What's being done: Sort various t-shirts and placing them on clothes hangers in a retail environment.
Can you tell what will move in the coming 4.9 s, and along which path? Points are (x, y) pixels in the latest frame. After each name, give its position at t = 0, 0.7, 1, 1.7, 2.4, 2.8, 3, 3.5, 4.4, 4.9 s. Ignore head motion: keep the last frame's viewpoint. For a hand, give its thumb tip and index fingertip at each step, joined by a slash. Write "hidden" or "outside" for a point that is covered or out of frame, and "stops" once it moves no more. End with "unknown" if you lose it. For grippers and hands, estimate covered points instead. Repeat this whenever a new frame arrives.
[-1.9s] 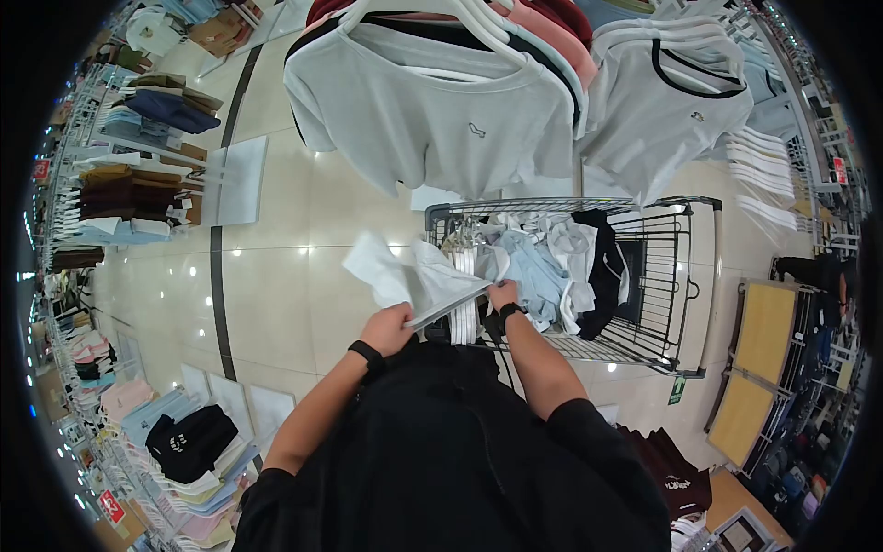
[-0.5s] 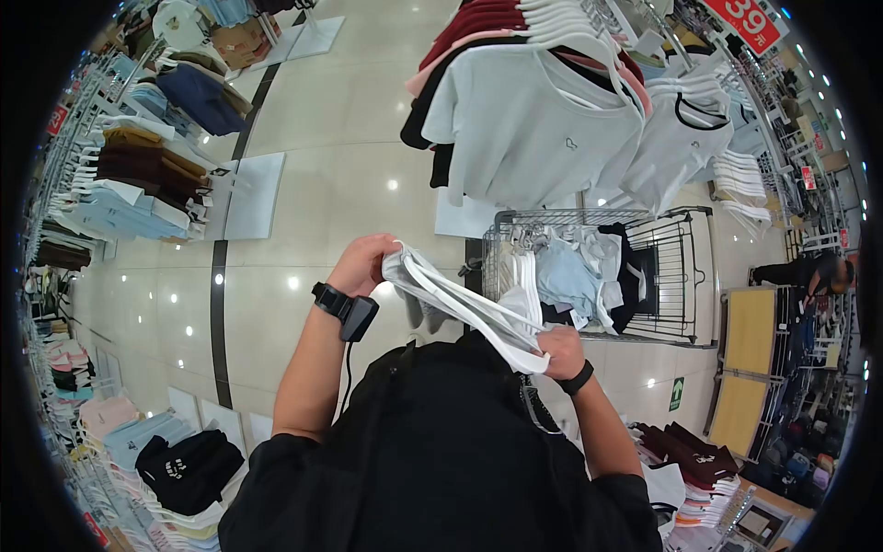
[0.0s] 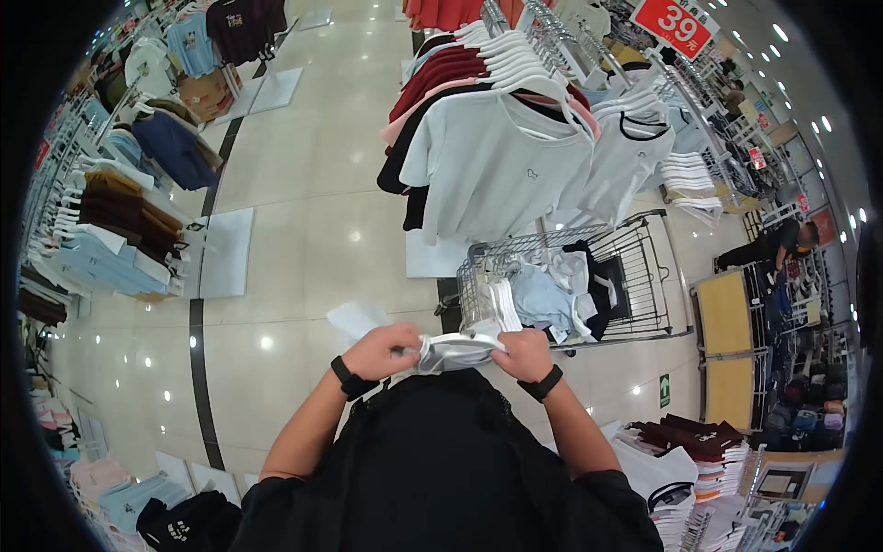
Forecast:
white t-shirt with pink lettering: (444, 356) (468, 348) (472, 348) (509, 308) (639, 195) (627, 175) (622, 170) stops
white plastic hanger: (462, 339) (473, 312) (475, 324) (524, 257) (670, 126) (650, 117) (645, 123) stops
left hand: (415, 355)/(418, 353) (409, 343)/(385, 346) (411, 357)/(392, 359) (473, 292)/(455, 285) (513, 235)/(506, 225) (502, 265)/(492, 259) (500, 270)/(489, 264) (476, 322)/(464, 320) (468, 316)/(459, 314) (396, 345)/(390, 340)
right hand: (494, 351)/(504, 346) (555, 308)/(552, 302) (544, 313)/(544, 307) (565, 280)/(576, 272) (688, 157)/(688, 154) (670, 144)/(676, 143) (629, 170)/(634, 173) (595, 186)/(588, 192) (501, 315)/(503, 319) (508, 315)/(511, 315)

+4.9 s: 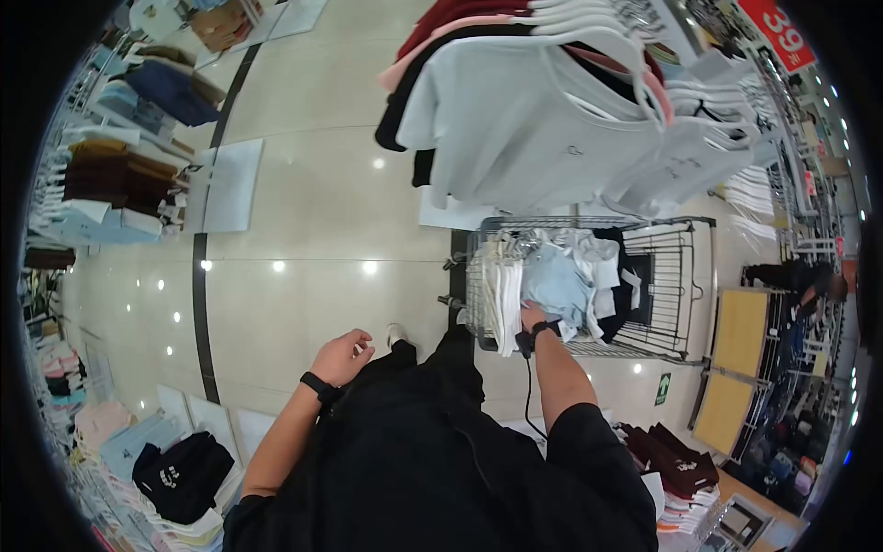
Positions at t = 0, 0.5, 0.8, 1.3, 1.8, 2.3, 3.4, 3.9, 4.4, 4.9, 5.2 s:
white plastic hanger: hidden hidden (521, 272) (593, 267) (585, 308) (498, 300) (512, 324) (485, 328) (436, 373) (436, 356) (459, 383)
light blue t-shirt: (559, 282) (559, 282) (559, 282) (559, 282) (559, 282) (559, 282) (575, 288) (619, 325) (491, 387) (346, 399) (462, 419)
left hand: (371, 345)/(366, 336) (329, 365)/(324, 357) (354, 357)/(348, 349) (473, 319)/(466, 310) (548, 310)/(549, 286) (469, 341)/(464, 352) (468, 355)/(460, 357) (411, 361)/(411, 362) (353, 394)/(352, 393) (380, 390)/(383, 386) (385, 404)/(388, 400)
right hand: (517, 299)/(521, 298) (516, 286)/(517, 279) (515, 267)/(517, 257) (606, 288)/(610, 280) (612, 313)/(611, 305) (583, 278)/(591, 276) (603, 303)/(607, 297) (656, 315)/(659, 315) (612, 338)/(616, 338) (477, 367)/(479, 367) (538, 421)/(544, 431)

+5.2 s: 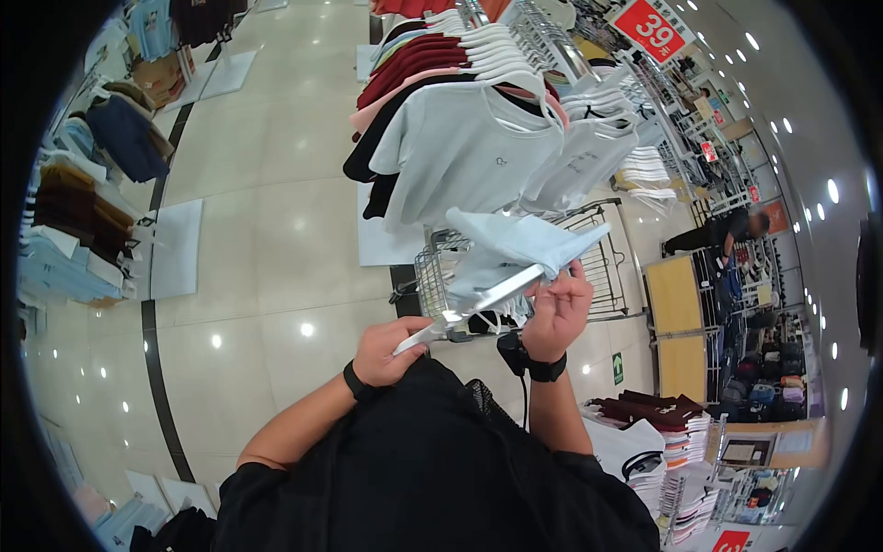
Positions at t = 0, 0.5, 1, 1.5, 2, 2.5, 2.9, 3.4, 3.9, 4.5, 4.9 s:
white plastic hanger: (476, 304) (476, 227) (511, 287) (514, 243) (490, 224) (448, 252) (387, 263) (377, 288) (357, 291) (402, 288) (579, 229)
light blue t-shirt: (517, 246) (544, 226) (546, 214) (573, 237) (527, 181) (485, 257) (426, 297) (405, 303) (405, 338) (369, 302) (510, 272)
left hand: (423, 341)/(422, 341) (447, 304)/(457, 302) (511, 308)/(497, 312) (523, 290)/(519, 313) (538, 237)/(538, 241) (472, 240)/(474, 248) (400, 254)/(404, 260) (407, 309)/(409, 320) (391, 306)/(398, 312) (458, 304)/(467, 287) (428, 294)/(432, 292)
right hand: (545, 285)/(553, 280) (566, 270)/(581, 266) (555, 284)/(557, 275) (572, 257)/(563, 255) (549, 272)/(551, 263) (517, 327)/(507, 311) (474, 359)/(467, 341) (459, 265)/(459, 245) (421, 353)/(416, 316) (472, 306)/(468, 289) (598, 272)/(607, 257)

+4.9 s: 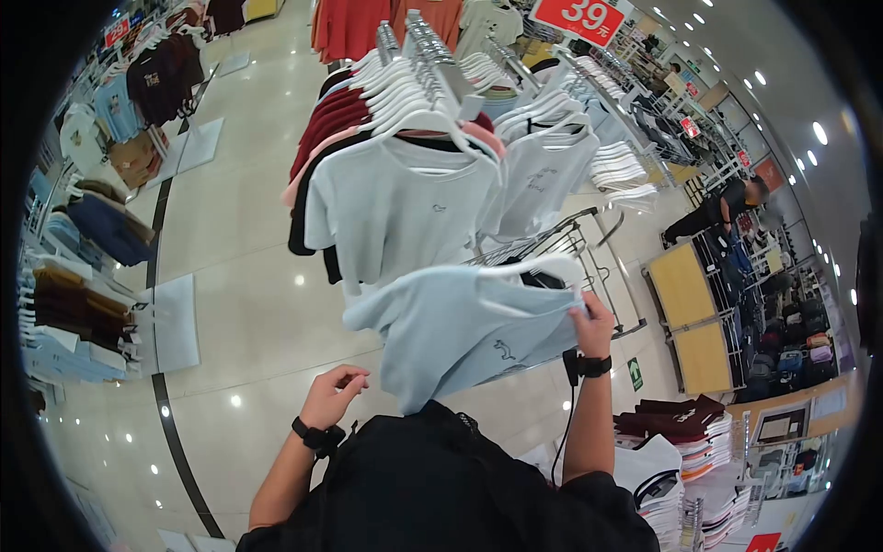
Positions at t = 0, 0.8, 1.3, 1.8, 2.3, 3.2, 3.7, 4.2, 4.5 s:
white plastic hanger: (531, 268) (598, 136) (569, 126) stops
light blue t-shirt: (462, 328) (570, 184) (552, 187) (551, 169) (547, 177) stops
white plastic hanger: hidden hidden hidden hidden (466, 326) (480, 310) (459, 346) (445, 338) (436, 332)
left hand: (364, 373)/(370, 369) (464, 340)/(459, 339) (469, 340)/(463, 339) (446, 366)/(440, 368) (438, 363)/(433, 364) (401, 374)/(397, 372) (408, 356)/(398, 331) (433, 355)/(424, 366) (430, 355)/(429, 371)
right hand: (558, 314)/(566, 295) (629, 168)/(630, 165) (591, 163)/(595, 167) (537, 145)/(527, 145) (482, 281)/(479, 284) (481, 331)/(482, 336) (524, 354)/(520, 361) (508, 324)/(508, 324) (508, 292)/(508, 278)

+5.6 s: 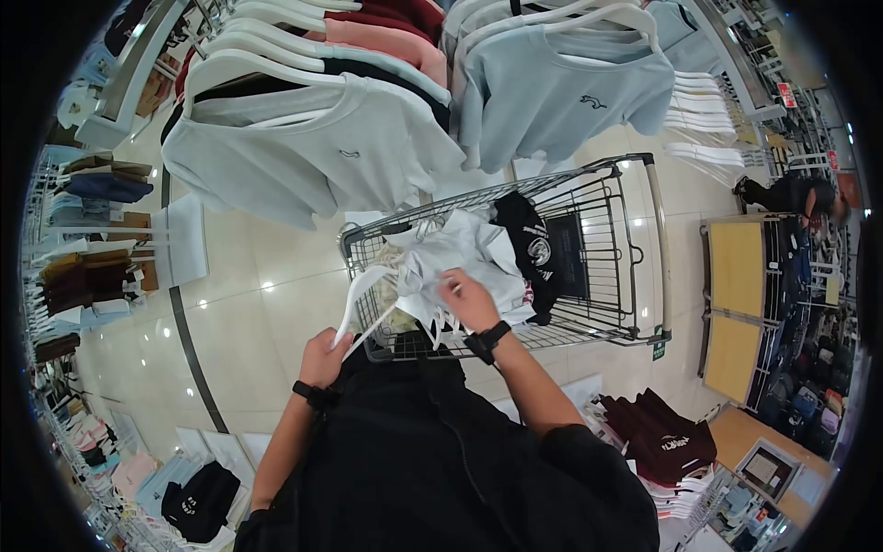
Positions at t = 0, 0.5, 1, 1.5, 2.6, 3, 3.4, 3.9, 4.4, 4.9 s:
white plastic hanger: (370, 290) (340, 292) (361, 279) (316, 285) (325, 314) (313, 320) (315, 339) (314, 387) (302, 376) (336, 357)
black printed t-shirt: (533, 253) (532, 244) (508, 251) (444, 283) (446, 282) (442, 279) (436, 288) (406, 327) (435, 302) (434, 292)
left hand: (349, 330)/(345, 344) (323, 350)/(319, 361) (329, 334)/(324, 352) (297, 341)/(293, 359) (300, 365)/(299, 382) (288, 371)/(288, 385) (273, 388)/(273, 392) (269, 419)/(267, 419) (256, 418)/(257, 418) (297, 404)/(298, 409)
right hand: (441, 286)/(444, 276) (520, 279)/(538, 264) (497, 264)/(493, 272) (426, 340)/(431, 316) (426, 329)/(427, 327) (428, 305)/(428, 296) (466, 315)/(468, 307) (448, 368)/(462, 375) (481, 314)/(490, 297) (451, 324)/(469, 324)

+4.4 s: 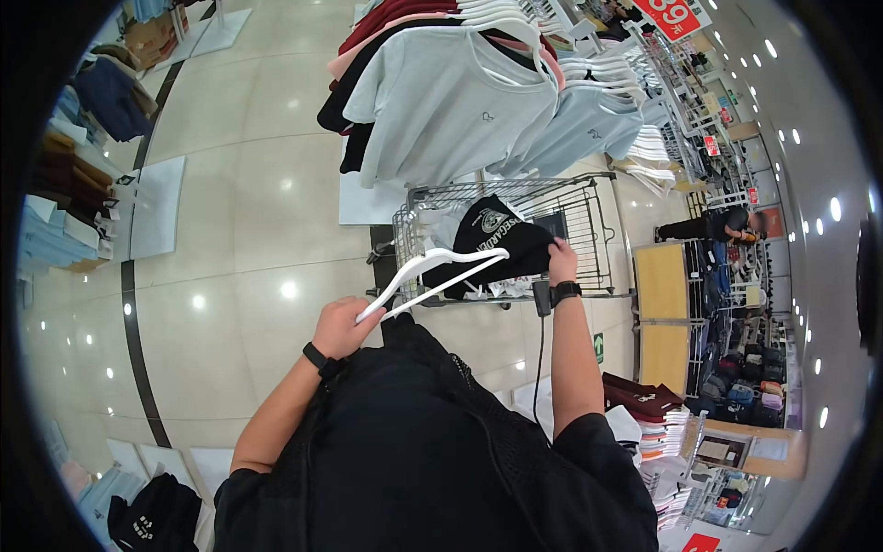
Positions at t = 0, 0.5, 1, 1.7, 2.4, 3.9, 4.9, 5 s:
white plastic hanger: (430, 268) (437, 270) (483, 260) (489, 217) (518, 236) (438, 316) (475, 254) (482, 245)
black printed t-shirt: (497, 244) (487, 243) (492, 238) (564, 210) (532, 222) (512, 271) (483, 238) (488, 232)
left hand: (380, 307)/(367, 317) (407, 306)/(397, 319) (464, 292)/(454, 306) (480, 269)/(484, 289) (501, 273)/(507, 289) (415, 338)/(425, 354) (499, 260)/(500, 261) (503, 250)/(505, 248)
right hand: (548, 239)/(551, 230) (507, 262)/(516, 266) (514, 250)/(515, 246) (577, 193)/(574, 198) (554, 221)/(552, 230) (485, 292)/(484, 289) (531, 301)/(531, 294) (536, 299)/(537, 291)

